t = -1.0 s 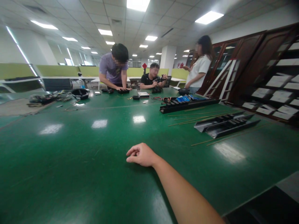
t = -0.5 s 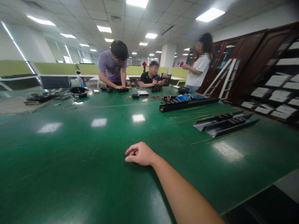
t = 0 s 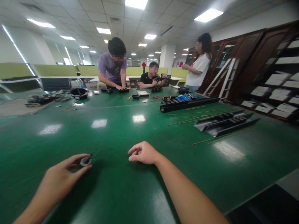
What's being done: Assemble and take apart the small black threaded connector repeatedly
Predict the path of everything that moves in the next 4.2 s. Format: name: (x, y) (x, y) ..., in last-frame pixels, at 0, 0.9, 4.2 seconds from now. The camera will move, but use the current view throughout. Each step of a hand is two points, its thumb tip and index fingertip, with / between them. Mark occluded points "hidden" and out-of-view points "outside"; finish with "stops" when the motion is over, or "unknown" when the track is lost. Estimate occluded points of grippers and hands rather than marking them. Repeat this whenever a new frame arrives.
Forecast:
black threaded connector with silver collar: (86, 161) (125, 161) (126, 159)
left hand: (98, 163)/(97, 155) (122, 164)/(127, 156) unknown
right hand: (129, 161)/(128, 155) (127, 168)/(128, 161) (131, 161)/(131, 159)

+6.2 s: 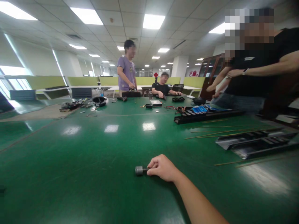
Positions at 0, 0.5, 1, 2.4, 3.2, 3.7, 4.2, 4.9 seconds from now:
black threaded connector with silver collar: (142, 170) (143, 171) (144, 171) (138, 180) (141, 182) (141, 182) (141, 181) (141, 178)
right hand: (148, 175)/(148, 171) (149, 175)/(148, 171) (148, 176)/(148, 171) (140, 187)/(142, 180) (145, 188)/(144, 181) (146, 188)/(146, 181) (145, 187)/(146, 181) (146, 183)/(147, 179)

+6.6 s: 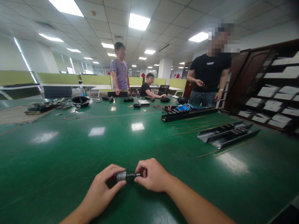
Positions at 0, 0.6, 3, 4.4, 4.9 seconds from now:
left hand: (125, 180)/(126, 173) (124, 178)/(125, 171) (113, 196)/(121, 181) unknown
right hand: (136, 182)/(137, 177) (138, 178)/(139, 174) (138, 186)/(139, 182) (138, 189)/(136, 180) (137, 189)/(136, 180)

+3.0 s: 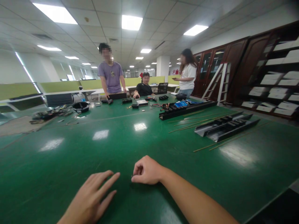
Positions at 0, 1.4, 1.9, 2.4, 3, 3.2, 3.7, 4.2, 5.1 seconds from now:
right hand: (132, 182)/(134, 179) (132, 185)/(132, 177) (131, 185)/(132, 177) (132, 179)/(131, 173) (136, 179)/(130, 168) (133, 183)/(129, 171) (132, 183)/(129, 174) (134, 180)/(130, 176) (132, 180)/(130, 176)

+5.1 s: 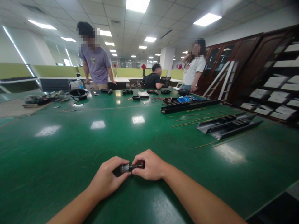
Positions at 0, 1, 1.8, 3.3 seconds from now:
left hand: (128, 172)/(129, 165) (127, 171)/(127, 163) (125, 169)/(126, 161) (124, 167)/(124, 159)
right hand: (133, 173)/(132, 169) (133, 171)/(134, 167) (134, 169)/(135, 165) (138, 165)/(138, 163)

